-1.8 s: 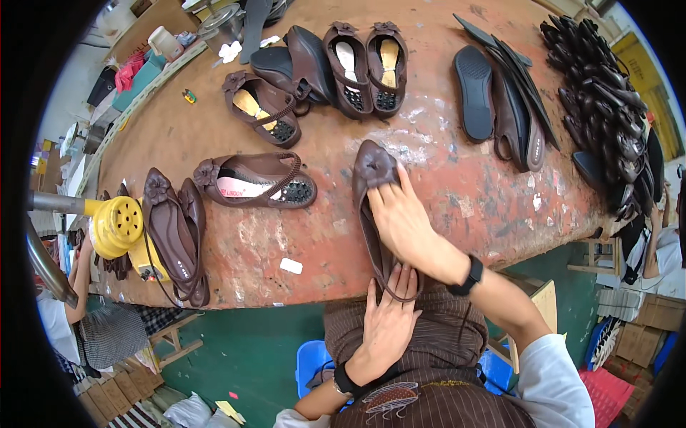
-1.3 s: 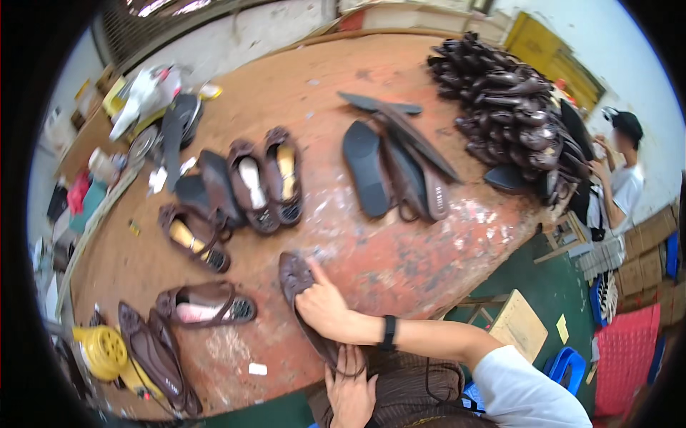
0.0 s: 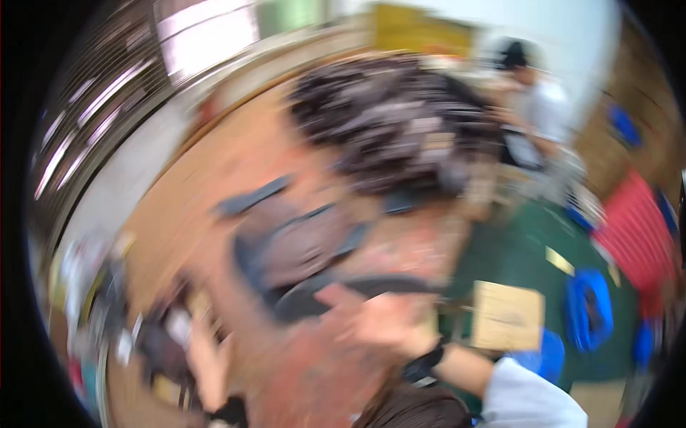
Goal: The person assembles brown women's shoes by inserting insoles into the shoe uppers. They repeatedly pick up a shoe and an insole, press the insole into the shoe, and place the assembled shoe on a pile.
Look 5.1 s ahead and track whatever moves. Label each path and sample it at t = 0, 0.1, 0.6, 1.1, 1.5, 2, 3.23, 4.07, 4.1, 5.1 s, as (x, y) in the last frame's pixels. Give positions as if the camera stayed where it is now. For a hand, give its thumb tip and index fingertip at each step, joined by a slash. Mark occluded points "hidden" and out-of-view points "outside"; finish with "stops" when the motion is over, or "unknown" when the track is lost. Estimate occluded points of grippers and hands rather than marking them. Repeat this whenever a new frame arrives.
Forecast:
brown slingback shoe with flower: (202, 321) hidden hidden hidden hidden outside outside outside outside (298, 405)
brown insole with dark underside: (348, 291) (345, 309) (388, 310) (383, 341) (379, 365) hidden outside outside (319, 427) (312, 422)
left hand: (230, 342)/(215, 321) (243, 323)/(230, 303) (351, 357)/(349, 336) (382, 376)/(386, 359) outside/(307, 419) outside outside outside outside outside/(357, 425)
right hand: (388, 291)/(339, 291) (370, 306)/(329, 317) (376, 353)/(389, 381) (418, 346)/(399, 364) (380, 348)/(353, 362) (362, 417)/(343, 402) outside outside outside (304, 419)/(285, 410)

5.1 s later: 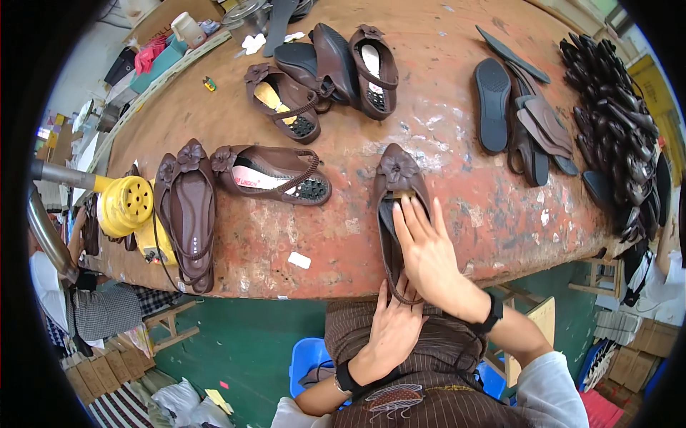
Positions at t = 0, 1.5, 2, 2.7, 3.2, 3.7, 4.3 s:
brown slingback shoe with flower: (401, 214) (395, 207) (203, 157) (165, 199) stops
brown slingback shoe with flower: (271, 175) (271, 175) (271, 175) (271, 175) (263, 170) (274, 168) (340, 235)
brown insole with dark underside: (399, 241) (398, 242) (207, 163) hidden hidden (164, 205) (164, 205)
brown insole with dark underside: (549, 123) (549, 123) (543, 124) (533, 129) (538, 171) (541, 230) (524, 237)
left hand: (424, 318)/(419, 284) (421, 311)/(413, 267) (240, 264)/(191, 201) (321, 228)/(291, 197) (340, 178)/(290, 163) (310, 230)/(295, 226) (321, 292)/(290, 247)
right hand: (405, 231)/(402, 204) (387, 216)/(385, 195) (554, 154)/(564, 127) (547, 147)/(559, 130) (552, 183)/(552, 139) (546, 229)/(541, 218) (536, 240)/(507, 209)

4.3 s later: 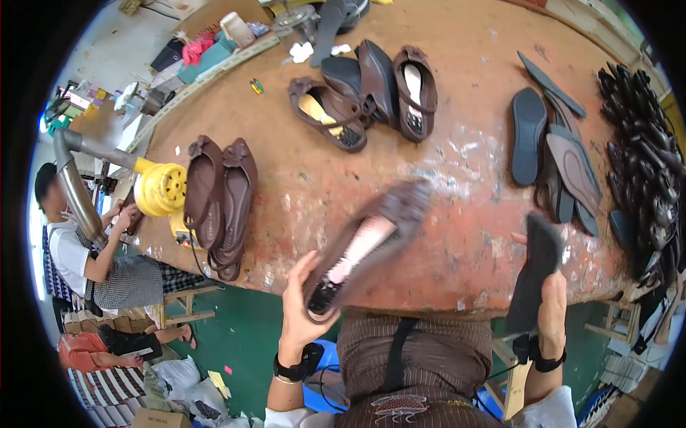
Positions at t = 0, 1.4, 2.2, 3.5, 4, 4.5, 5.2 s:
brown slingback shoe with flower: (364, 248) (399, 287) (430, 236) (424, 229) (243, 152) (206, 195) (206, 195)
brown insole with dark underside: (534, 273) (413, 276) (426, 278) (420, 271) (239, 172) (205, 194) (205, 194)
brown insole with dark underside: (575, 171) (575, 171) (575, 171) (575, 171) (563, 171) (600, 204) (610, 241)
brown insole with dark underside: hidden hidden hidden hidden hidden (594, 190) (495, 238)
left hand: (339, 298)/(317, 253) (342, 274)/(339, 278) (428, 334)/(430, 302) (425, 327)/(426, 289) (248, 240)/(219, 198) (430, 232)/(429, 166) (415, 146)/(399, 143)
right hand: (546, 278)/(524, 243) (394, 305)/(376, 287) (427, 298)/(416, 272) (417, 231)/(423, 219) (570, 197)/(582, 179) (567, 243)/(566, 208) (608, 259)/(615, 246)

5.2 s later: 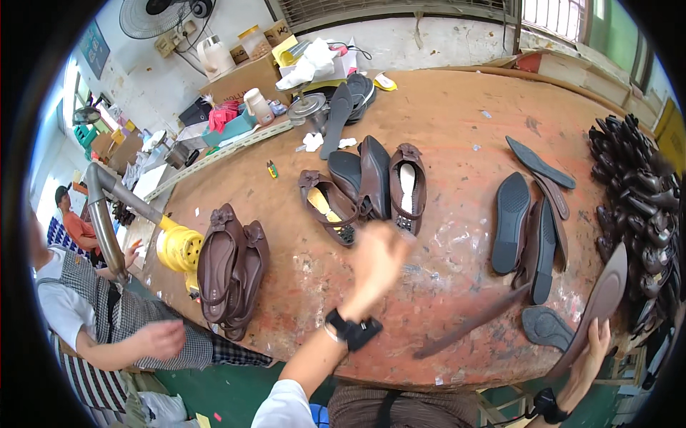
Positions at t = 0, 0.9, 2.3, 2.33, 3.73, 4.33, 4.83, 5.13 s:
brown slingback shoe with flower: (328, 207) (382, 361) (375, 350) (378, 342) (407, 317) (376, 319) (249, 290) (249, 290)
brown insole with dark underside: (595, 305) (489, 340) (385, 343) (383, 338) (404, 339) (366, 332) (247, 296) (247, 296)
brown insole with dark underside: (474, 321) (424, 349) (424, 349) (424, 349) (424, 349) (424, 349) (457, 335) (533, 346)
left hand: (402, 244)/(389, 240) (343, 331)/(342, 317) (335, 354)/(331, 361) (341, 360)/(336, 368) (407, 404)/(407, 374) (358, 368)/(330, 331) (354, 214)/(337, 203) (394, 195)/(383, 194)
right hand: (592, 323)/(601, 308) (486, 355)/(478, 321) (391, 349)/(389, 328) (403, 331)/(407, 307) (401, 320)/(405, 301) (454, 339)/(438, 318) (483, 338)/(484, 330) (523, 356)/(528, 318)

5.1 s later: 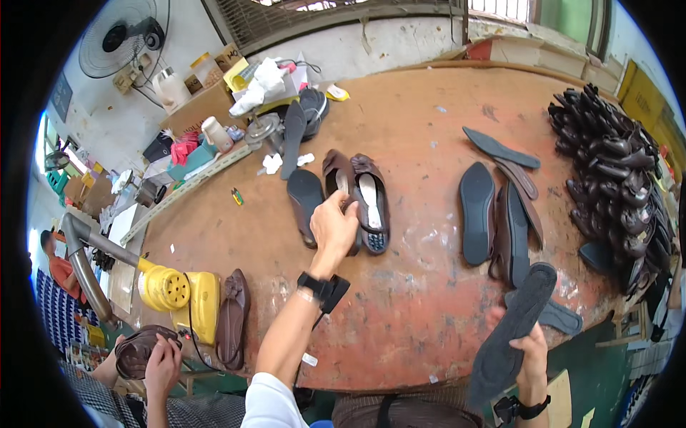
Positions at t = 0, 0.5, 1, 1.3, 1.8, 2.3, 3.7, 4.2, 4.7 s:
brown slingback shoe with flower: (340, 187) (394, 365) (392, 361) (390, 364) (399, 363) (403, 320) (386, 319) (221, 306) (221, 306)
brown slingback shoe with flower: (305, 203) (305, 203) (305, 203) (305, 203) (305, 203) (305, 203) (305, 203) (305, 203) (297, 243)
brown insole with dark underside: (512, 334) (440, 375) (400, 364) (396, 367) (406, 362) (408, 349) (381, 330) (219, 313) (219, 313)
brown insole with dark underside: (552, 314) (552, 314) (552, 314) (552, 314) (552, 314) (552, 314) (552, 314) (535, 310) (542, 343)
left hand: (357, 206)/(347, 206) (363, 392)/(356, 377) (346, 363)/(333, 348) (346, 354)/(339, 348) (339, 347)/(338, 353) (423, 402)/(411, 387) (363, 390)/(363, 381) (298, 274)/(284, 252) (251, 279)/(268, 269)
right hand: (512, 341)/(511, 304) (436, 392)/(432, 356) (374, 371)/(365, 358) (374, 373)/(362, 356) (385, 376)/(376, 359) (419, 355)/(415, 335) (464, 336)/(455, 317) (550, 333)/(553, 314) (541, 348)/(541, 329)

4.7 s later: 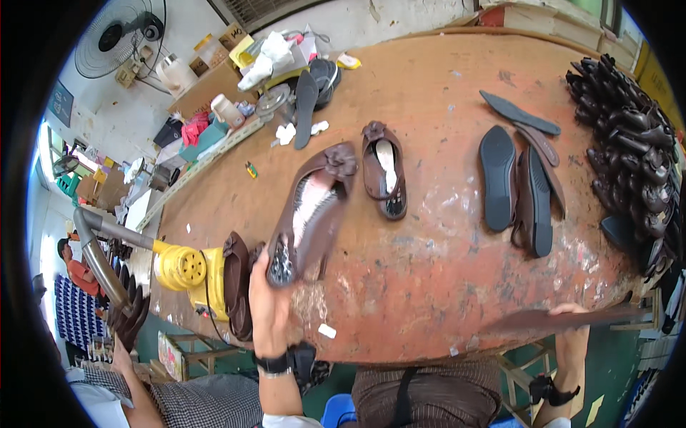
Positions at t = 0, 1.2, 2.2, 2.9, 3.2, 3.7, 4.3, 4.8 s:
brown slingback shoe with flower: (311, 214) (403, 336) (414, 305) (425, 295) (421, 297) (413, 294) (247, 266) (247, 266)
brown insole with dark underside: (563, 318) (409, 335) (416, 327) (424, 319) (419, 319) (412, 307) (323, 290) (253, 270)
brown insole with dark underside: (520, 112) (520, 112) (520, 112) (520, 112) (520, 112) (520, 112) (510, 116) (598, 153)
left hand: (265, 254)/(282, 242) (359, 337)/(348, 331) (429, 377)/(420, 377) (440, 380)/(437, 350) (438, 374)/(435, 356) (434, 364)/(419, 327) (317, 279)/(311, 256) (382, 220)/(375, 211)
right hand: (562, 323)/(562, 303) (385, 347)/(374, 335) (428, 307)/(430, 290) (428, 300)/(427, 270) (425, 308)/(423, 278) (439, 297)/(428, 287) (531, 135)/(530, 121) (615, 170)/(607, 143)

